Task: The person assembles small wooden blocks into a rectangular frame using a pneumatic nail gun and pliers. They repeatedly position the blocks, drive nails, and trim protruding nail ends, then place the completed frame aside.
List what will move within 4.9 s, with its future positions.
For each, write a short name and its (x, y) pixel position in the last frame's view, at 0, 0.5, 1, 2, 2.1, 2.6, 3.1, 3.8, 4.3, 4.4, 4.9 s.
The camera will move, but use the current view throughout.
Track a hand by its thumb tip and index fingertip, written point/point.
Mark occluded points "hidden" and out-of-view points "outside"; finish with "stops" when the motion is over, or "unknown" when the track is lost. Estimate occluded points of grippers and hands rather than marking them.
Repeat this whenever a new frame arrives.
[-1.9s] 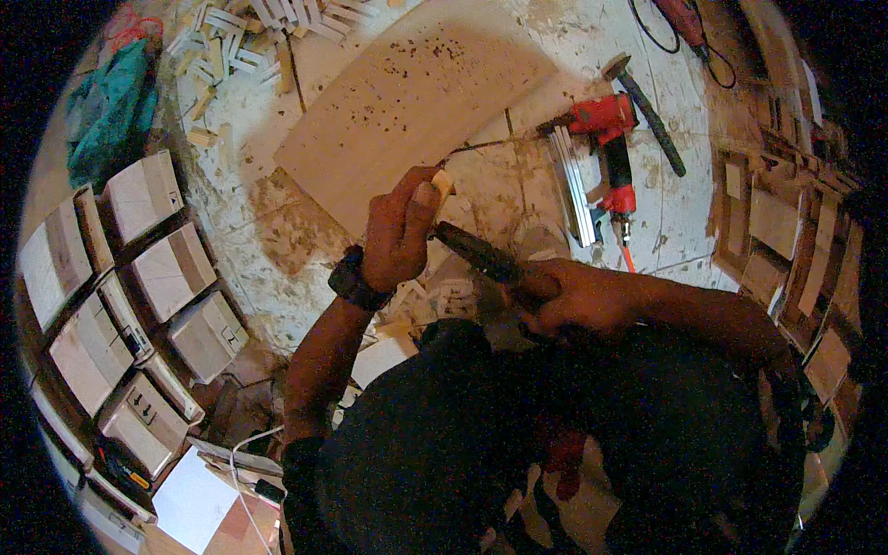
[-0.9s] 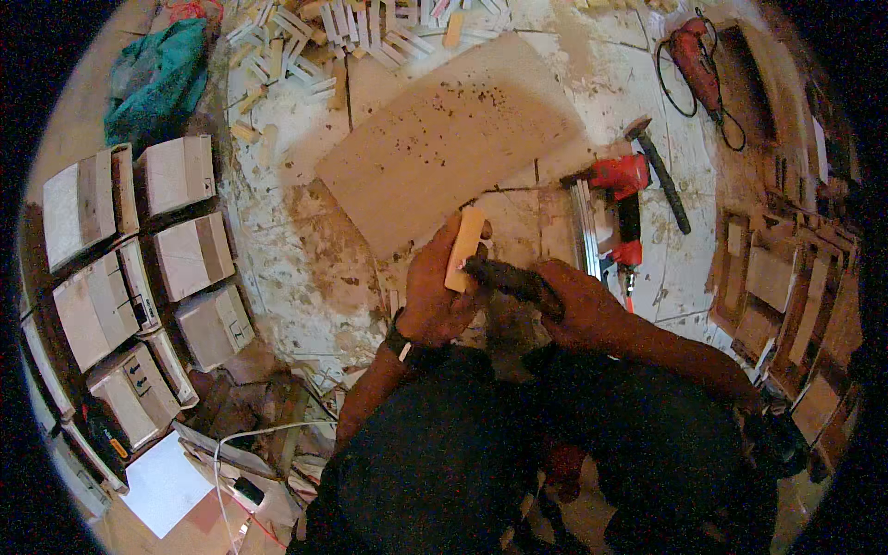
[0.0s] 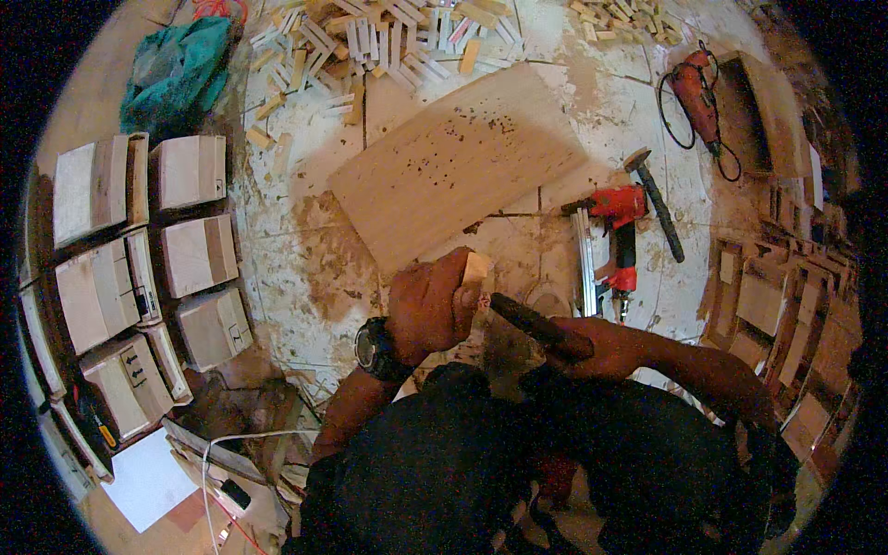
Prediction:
dark metal pliers: (537, 325) (539, 316) (529, 324) (517, 283) (520, 294) (582, 197) (625, 156) (660, 280) (658, 287) (658, 288) (657, 296)
small wooden block: (476, 282) (498, 271) (499, 274) (480, 225) (478, 236) (409, 217) (478, 167) stops
left hand: (473, 278)/(472, 249) (484, 282)/(486, 256) (487, 283)/(489, 263) (483, 236)/(470, 216) (476, 245)/(463, 233) (397, 192)/(417, 195) (480, 182)/(466, 166) (423, 171)/(413, 172) (305, 148)/(297, 145) (292, 164)/(278, 157) (304, 166)/(285, 165)
right hand: (557, 377)/(534, 342) (564, 367)/(528, 312) (569, 372)/(539, 343) (543, 317)/(533, 282) (545, 329)/(536, 291) (572, 239)/(579, 198) (613, 196)/(632, 176) (645, 289)/(657, 288) (640, 261)/(643, 247) (626, 253)/(628, 244) (624, 241)/(619, 234)

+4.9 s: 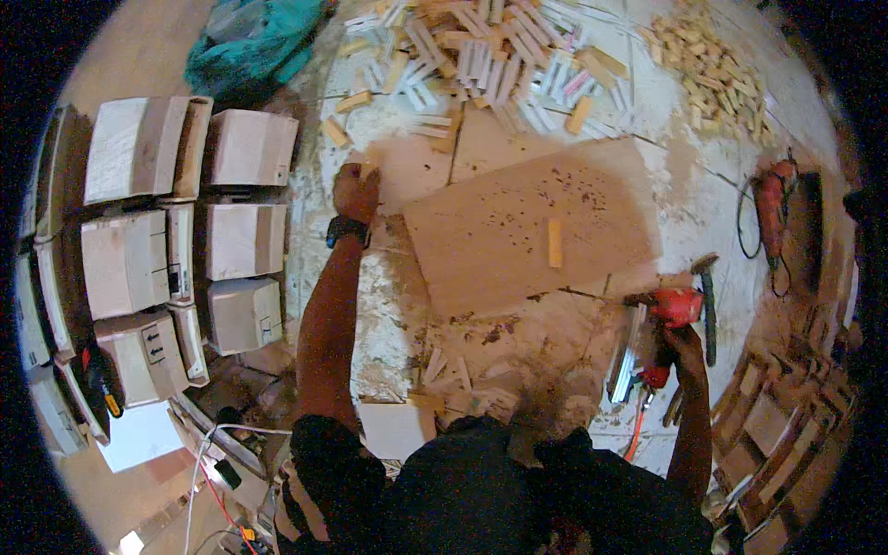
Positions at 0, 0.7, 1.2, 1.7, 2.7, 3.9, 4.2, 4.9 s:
dark metal pliers: (674, 400) (674, 400) (689, 395) (600, 392) (593, 386) (597, 385) (594, 385) (576, 394)
small wooden block: (368, 166) (615, 363) (623, 372) (596, 367) (590, 356) (579, 371) (576, 367) (584, 365)
left hand: (376, 173)/(356, 166) (572, 340)/(572, 327) (577, 323)/(591, 334) (556, 313)/(565, 324) (554, 337)/(561, 321) (548, 336)/(558, 327) (541, 327)/(561, 322) (551, 327)/(551, 329)
right hand: (667, 334)/(663, 323) (699, 359)/(715, 364) (694, 388)/(687, 381) (606, 434)/(588, 404) (602, 419)/(593, 386) (589, 413)/(582, 387) (593, 414)/(582, 387) (581, 432)/(565, 423)

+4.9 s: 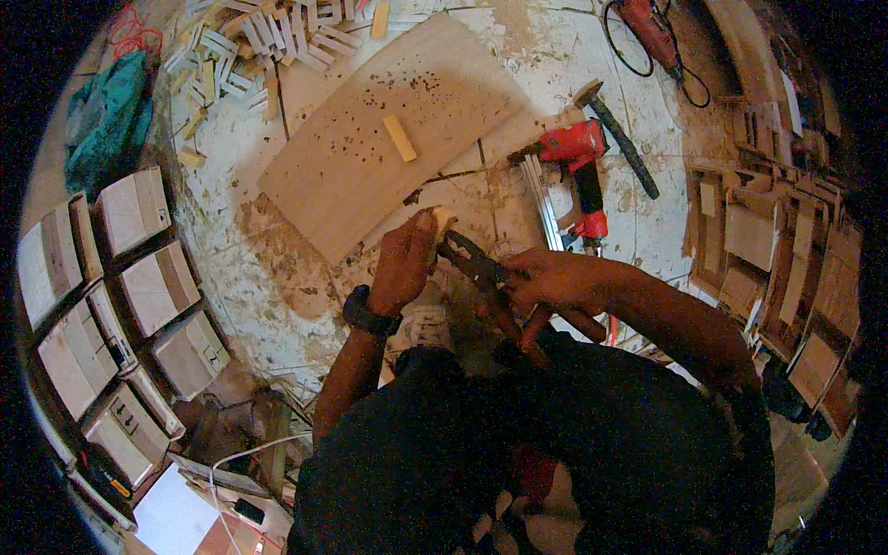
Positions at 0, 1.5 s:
dark metal pliers: (491, 276) (484, 297)
left hand: (426, 218)/(439, 223) (420, 242)/(426, 236)
right hand: (512, 314)/(494, 312) (496, 337)/(473, 321)

